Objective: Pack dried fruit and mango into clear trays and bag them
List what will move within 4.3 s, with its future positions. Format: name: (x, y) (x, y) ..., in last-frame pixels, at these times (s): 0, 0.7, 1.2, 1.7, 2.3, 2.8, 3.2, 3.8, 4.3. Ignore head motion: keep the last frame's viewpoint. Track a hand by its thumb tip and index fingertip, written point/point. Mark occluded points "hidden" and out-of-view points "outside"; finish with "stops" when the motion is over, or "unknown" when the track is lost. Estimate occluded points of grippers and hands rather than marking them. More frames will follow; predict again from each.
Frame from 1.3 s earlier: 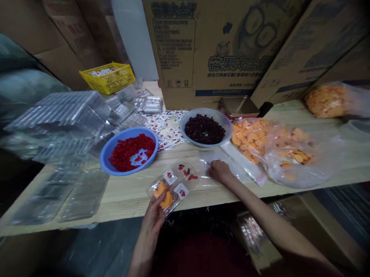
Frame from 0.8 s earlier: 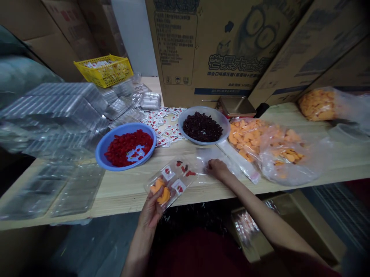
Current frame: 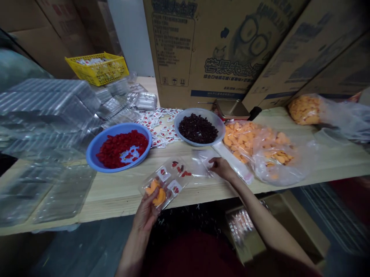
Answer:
clear tray filled with fruit: (166, 182) (188, 171) (195, 179) (197, 179) (199, 183) (205, 180) (209, 173) (210, 171) hidden
clear plastic sleeve bag: (206, 162) (207, 164) (209, 163) (212, 161) (210, 165) (210, 166) (214, 167) (212, 169) hidden
left hand: (160, 190)/(158, 179) (182, 176)/(178, 169) (193, 186)/(189, 180) (195, 183)/(193, 178) (195, 184)/(194, 183) (205, 181)/(201, 178) (209, 179)/(207, 173) (198, 182)/(200, 180) (201, 190)/(192, 169)
right hand: (211, 170)/(209, 167) (209, 168)/(212, 171) (210, 167)/(211, 168) (209, 165)/(208, 165) (214, 173)/(214, 174) (214, 170)/(211, 168) (208, 172)/(205, 173) (194, 198)/(196, 177) (235, 195)/(222, 181)

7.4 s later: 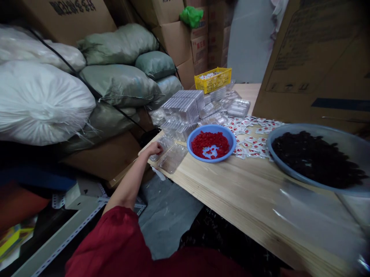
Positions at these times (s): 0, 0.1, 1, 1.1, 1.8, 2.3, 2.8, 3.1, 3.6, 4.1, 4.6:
clear compartment tray: (161, 148) (162, 147) (176, 131) (214, 161) (243, 198) stops
dark dried fruit piece: hidden hidden hidden hidden hidden hidden hidden hidden hidden (332, 165) (265, 207)

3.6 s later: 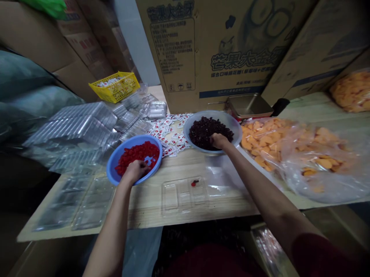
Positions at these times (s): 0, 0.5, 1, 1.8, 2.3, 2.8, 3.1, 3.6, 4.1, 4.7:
dark dried fruit piece: hidden (217, 138) (199, 192) stops
red dried fruit piece: hidden hidden hidden hidden (170, 176) (198, 208) (200, 207) (197, 204) (197, 201) (197, 201)
small white and red sachet: hidden hidden hidden hidden hidden hidden hidden hidden (187, 155) (178, 181)
left hand: (148, 169)/(148, 170) (193, 195)/(197, 193) (154, 169)/(155, 166) (151, 164)/(153, 162) (167, 178)/(170, 177) (200, 207)/(202, 200) (150, 175)/(148, 172) (167, 170)/(171, 166) (187, 157)/(190, 155) (174, 180)/(179, 183)
right hand: (213, 145)/(210, 144) (219, 141)/(216, 138) (201, 192)/(199, 193) (206, 201)/(201, 199) (208, 201)/(204, 195) (201, 205)/(201, 204) (201, 207)/(198, 210) (199, 204)/(199, 205) (213, 199)/(214, 203) (187, 169)/(185, 164)

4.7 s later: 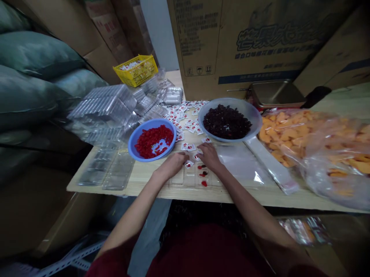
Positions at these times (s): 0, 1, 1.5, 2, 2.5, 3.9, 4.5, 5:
small white and red sachet: (188, 163) (185, 177) (190, 179) stops
small white and red sachet: (197, 155) (190, 169) stops
orange mango slice: hidden hidden hidden hidden (357, 157) (170, 174) (175, 176) (178, 178)
left hand: (185, 161)/(189, 165) (181, 177)/(188, 173) (192, 177)/(196, 175) (191, 181)/(190, 177) (195, 183)/(196, 179) (170, 179)/(170, 179) (177, 178)/(177, 174) unknown
right hand: (198, 154)/(196, 149) (197, 177)/(191, 177) (221, 179)/(217, 176) outside (360, 148)/(352, 151) (186, 173)/(182, 168) (273, 188)/(266, 183) unknown

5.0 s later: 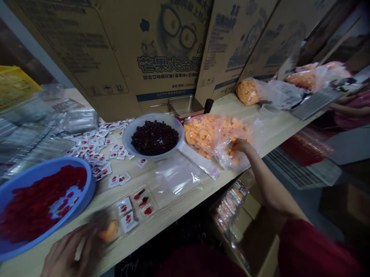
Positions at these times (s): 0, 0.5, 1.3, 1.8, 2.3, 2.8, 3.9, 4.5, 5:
clear tray lid: hidden hidden hidden hidden outside hidden hidden (118, 221) (122, 212)

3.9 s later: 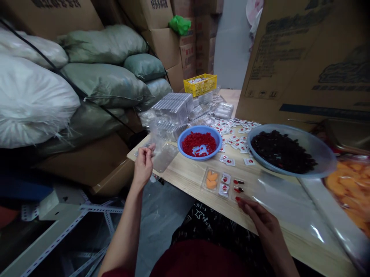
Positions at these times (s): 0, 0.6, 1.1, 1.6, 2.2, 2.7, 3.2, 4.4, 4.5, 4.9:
clear compartment tray: (224, 185) (224, 185) (223, 180) (222, 176) (234, 203) (215, 191) (211, 191) (254, 197) (254, 199) (263, 200)
clear tray lid: (157, 140) (228, 181) (224, 178) (222, 175) (236, 203) (217, 189) (213, 190) (257, 197) (256, 198) (266, 199)
red dried fruit piece: (235, 182) (235, 182) (235, 182) (235, 182) (248, 195) (225, 177) (222, 176) hidden hidden hidden
dark dried fruit piece: (240, 182) (240, 182) (240, 182) (240, 182) (255, 197) (231, 177) (228, 175) hidden hidden hidden
red dried fruit piece: (236, 189) (236, 189) (236, 189) (236, 189) (232, 188) (229, 186) (225, 184) hidden hidden hidden
dark dried fruit piece: (240, 189) (240, 189) (240, 189) hidden hidden (233, 185) (230, 183) hidden hidden hidden
red dried fruit piece: (238, 199) (238, 199) (238, 199) (238, 199) (254, 219) (236, 195) (232, 193) hidden hidden hidden
small white and red sachet: (224, 189) (224, 189) (224, 189) (224, 189) (234, 211) (219, 196) (216, 195) (263, 207) (262, 208) hidden
small white and red sachet: (225, 178) (225, 178) (225, 178) (225, 178) (235, 194) (216, 181) (212, 180) (257, 192) (257, 192) (267, 193)
orange mango slice: (211, 184) (211, 184) (211, 184) (211, 184) (217, 202) (206, 198) (202, 197) (245, 207) (245, 209) (256, 209)
orange mango slice: (212, 176) (212, 176) (212, 176) (212, 176) (218, 191) (203, 186) (199, 186) (242, 195) (242, 195) (252, 194)
left hand: (152, 152)/(154, 153) (213, 183)/(210, 176) (209, 169)/(206, 163) (209, 165)/(206, 165) (221, 196)/(222, 189) (211, 192)/(211, 184) (207, 191)/(207, 181) (254, 202)/(247, 193) (256, 203)/(249, 195) (264, 200)/(258, 194)
right hand: (246, 205)/(241, 199) (255, 196)/(257, 188) (240, 183)/(245, 176) (240, 179)/(242, 180) (259, 205)/(261, 196) (272, 198)/(275, 195) unknown

